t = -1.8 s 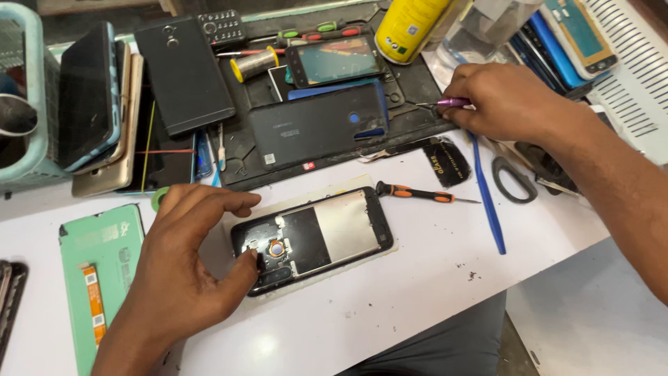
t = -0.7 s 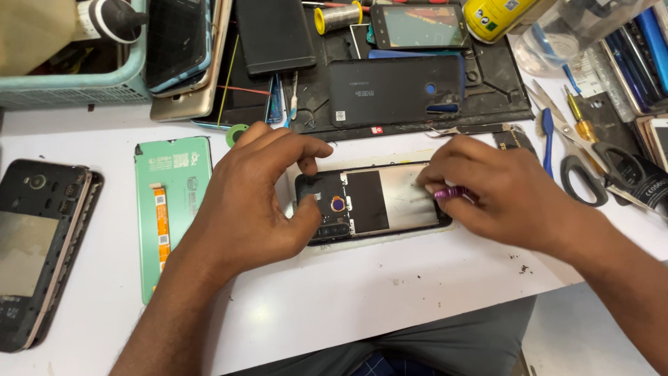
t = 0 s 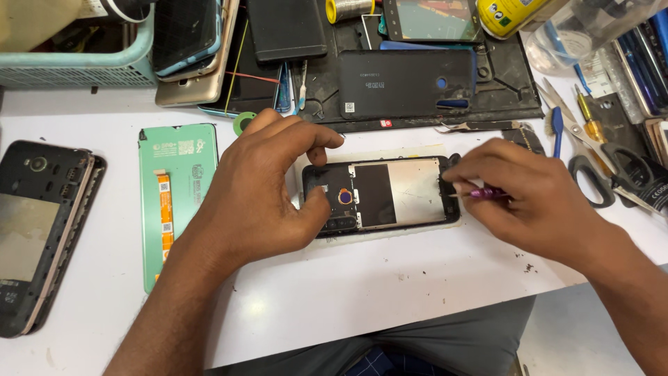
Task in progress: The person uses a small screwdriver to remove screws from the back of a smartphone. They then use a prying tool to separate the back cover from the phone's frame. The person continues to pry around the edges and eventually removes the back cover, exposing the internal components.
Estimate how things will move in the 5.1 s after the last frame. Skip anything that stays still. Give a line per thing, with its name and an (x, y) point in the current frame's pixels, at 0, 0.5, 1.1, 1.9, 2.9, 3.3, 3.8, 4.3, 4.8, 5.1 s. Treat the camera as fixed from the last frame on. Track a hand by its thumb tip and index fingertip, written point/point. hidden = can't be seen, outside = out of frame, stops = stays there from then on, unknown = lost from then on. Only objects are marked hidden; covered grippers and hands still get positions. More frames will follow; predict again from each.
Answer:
purple precision screwdriver: (488, 193) (456, 208) (454, 203) (434, 195) (362, 200) (461, 160) (552, 121) (545, 129) (539, 131) (535, 134)
black smartphone with exposed silver back plate: (382, 195) (381, 195) (380, 194) (387, 194) (370, 210) (391, 194) stops
left hand: (314, 199)/(331, 149) (309, 198)/(331, 140) (310, 209)/(327, 148) (317, 242)/(318, 163) (300, 226)/(316, 164) (308, 225)/(318, 156) (304, 223)/(309, 168) (307, 226)/(309, 171) stops
right hand: (465, 197)/(449, 177) (440, 215)/(436, 197) (438, 213)/(435, 198) (421, 209)/(423, 199) (357, 212)/(341, 204) (433, 165)/(418, 135) (521, 107)/(512, 112) (515, 113)/(501, 126) (507, 112)/(493, 130) (504, 114)/(491, 132)

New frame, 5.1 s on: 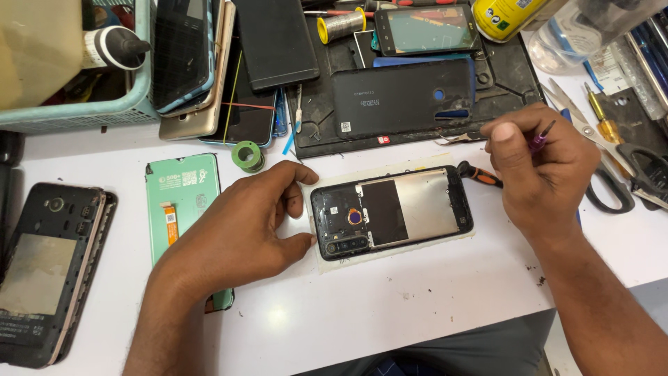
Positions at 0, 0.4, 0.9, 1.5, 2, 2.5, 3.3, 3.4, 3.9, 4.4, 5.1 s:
purple precision screwdriver: (539, 143) (535, 145) (534, 147) (528, 149) (523, 153) (518, 155) (506, 107) (489, 119) (425, 171) (364, 199) (359, 209)
left hand: (313, 246)/(312, 190) (312, 247)/(310, 193) (312, 245)/(312, 186) (310, 245)/(313, 186) (313, 245)/(314, 186) (312, 245)/(313, 187) (306, 239)/(316, 182) (306, 239)/(314, 185) (318, 217)/(326, 176) (319, 228)/(316, 191) (324, 238)/(327, 208)
right hand: (504, 125)/(493, 142) (500, 127)/(490, 145) (497, 127)/(488, 145) (491, 129)/(486, 148) (486, 132)/(481, 150) (482, 135)/(478, 155) (509, 126)/(503, 109) (500, 137)/(495, 112) (407, 194)/(391, 183) (350, 220)/(345, 209) (357, 228)/(336, 220)

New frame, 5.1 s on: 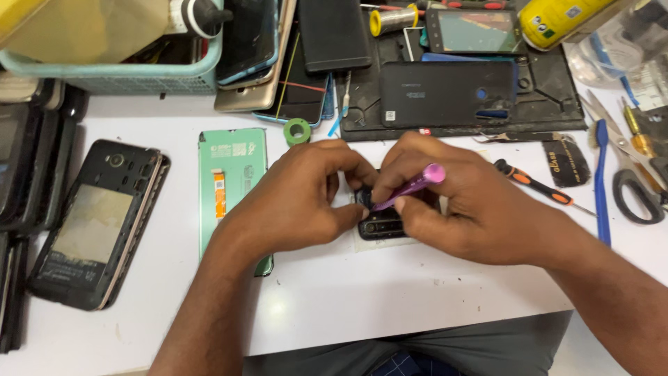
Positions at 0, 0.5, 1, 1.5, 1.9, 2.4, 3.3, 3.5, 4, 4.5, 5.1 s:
purple precision screwdriver: (407, 189) (402, 182) (402, 175) hidden hidden hidden hidden hidden hidden hidden (471, 131)
black smartphone with exposed silver back plate: (417, 204) (413, 215) (423, 209) (428, 199) (428, 200) (446, 175) (444, 181) (453, 166) (434, 195) (437, 204) (423, 150)
white printed LCD packet: (402, 243) (402, 243) (402, 243) (402, 243) (402, 243) (427, 201) (426, 202) (423, 207) (420, 224) (416, 237) (434, 239)
left hand: (362, 219)/(367, 191) (373, 228)/(354, 211) (374, 222)/(380, 197) (364, 251)/(362, 163) (365, 248)/(376, 162) (354, 242)/(371, 148) (354, 234)/(363, 151) (343, 241)/(359, 152) (351, 227)/(359, 152) (350, 225)/(361, 154) (385, 168)/(375, 147)
right hand: (403, 207)/(383, 198) (389, 206)/(391, 192) (388, 193)/(379, 153) (455, 181)/(449, 144) (432, 233)/(421, 161) (455, 201)/(472, 169) (468, 199)/(476, 183) (474, 194)/(487, 162) (459, 207)/(453, 198) (455, 220)/(448, 212) (431, 151)/(431, 140)

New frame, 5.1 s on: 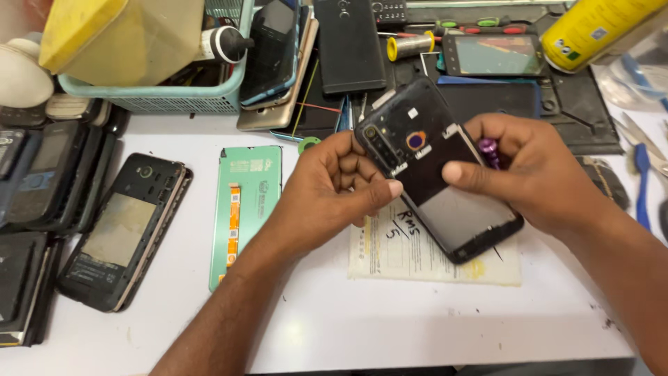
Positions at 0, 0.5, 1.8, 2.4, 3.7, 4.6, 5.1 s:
purple precision screwdriver: (488, 151) (503, 173) (570, 184) (577, 186) (580, 184) (577, 186) (579, 171)
black smartphone with exposed silver back plate: (438, 170) (447, 174) (420, 238) (431, 236) (439, 240) (436, 235) (433, 231)
left hand: (397, 187)/(388, 166) (431, 196)/(424, 161) (430, 217)/(430, 200) (435, 240)/(435, 201) (408, 286)/(451, 203) (410, 280)/(437, 198) (409, 275)/(425, 194)
right hand: (446, 172)/(447, 161) (452, 175)/(452, 171) (619, 105)/(577, 121) (642, 137)/(596, 152) (630, 121)/(592, 144) (628, 120)/(591, 140) (622, 131)/(617, 128)

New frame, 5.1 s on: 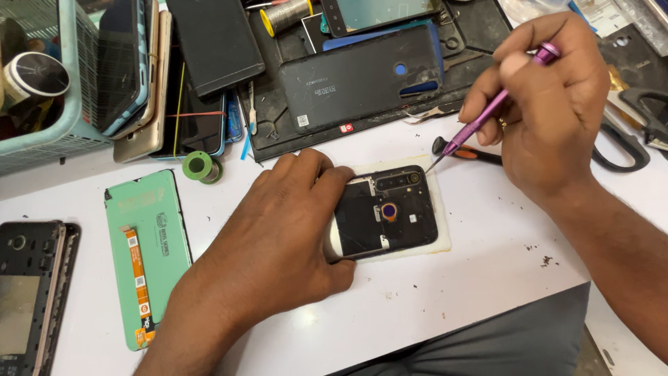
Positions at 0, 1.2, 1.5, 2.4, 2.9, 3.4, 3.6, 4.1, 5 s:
purple precision screwdriver: (486, 113) (446, 175) (439, 181) (404, 216) (405, 217) (405, 219) (406, 219) (413, 214) (431, 202)
black smartphone with exposed silver back plate: (355, 216) (352, 215) (352, 215) (352, 214) (349, 211) (345, 217) (344, 217) (354, 232) (332, 213)
left hand: (344, 268)/(342, 176) (348, 268)/(346, 181) (349, 269)/(345, 182) (351, 268)/(347, 181) (340, 255)/(342, 172) (329, 214)/(332, 161) (314, 158)/(323, 124) (363, 219)/(382, 192) (413, 238)/(399, 225)
right hand: (516, 59)/(512, 56) (435, 182)/(458, 122) (426, 194)/(446, 136) (435, 229)/(436, 191) (433, 231)/(433, 203) (448, 239)/(393, 224) (440, 258)/(417, 205) (423, 237)/(395, 178) (400, 234)/(394, 202)

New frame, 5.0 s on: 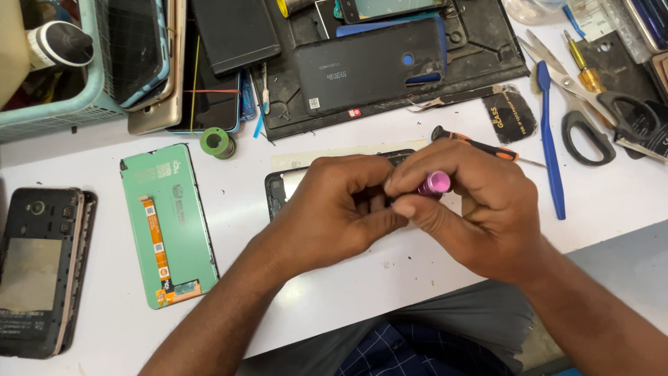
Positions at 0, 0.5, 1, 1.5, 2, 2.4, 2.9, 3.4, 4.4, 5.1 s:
purple precision screwdriver: (433, 185) (440, 149) (416, 149) (408, 163) (402, 164) (398, 165) hidden hidden (407, 145) (399, 116)
black smartphone with exposed silver back plate: (339, 191) (358, 200) (357, 197) (358, 197) (358, 200) (357, 196) (355, 202) (354, 208) (350, 203) (357, 201)
left hand: (412, 216)/(399, 205) (361, 191)/(386, 161) (354, 192)/(361, 155) (359, 191)/(368, 159) (357, 195)/(367, 165) (356, 190)/(373, 158) (383, 180)/(388, 158) (386, 198)/(379, 190) (404, 192)/(391, 168) (382, 150)/(384, 138)
right hand: (404, 211)/(400, 183) (434, 155)/(440, 117) (408, 153)/(412, 127) (406, 177)/(382, 155) (412, 185)/(403, 156) (413, 192)/(422, 140) (402, 177)/(385, 152) (412, 184)/(389, 157) (393, 160)/(390, 117) (390, 126)/(386, 89)

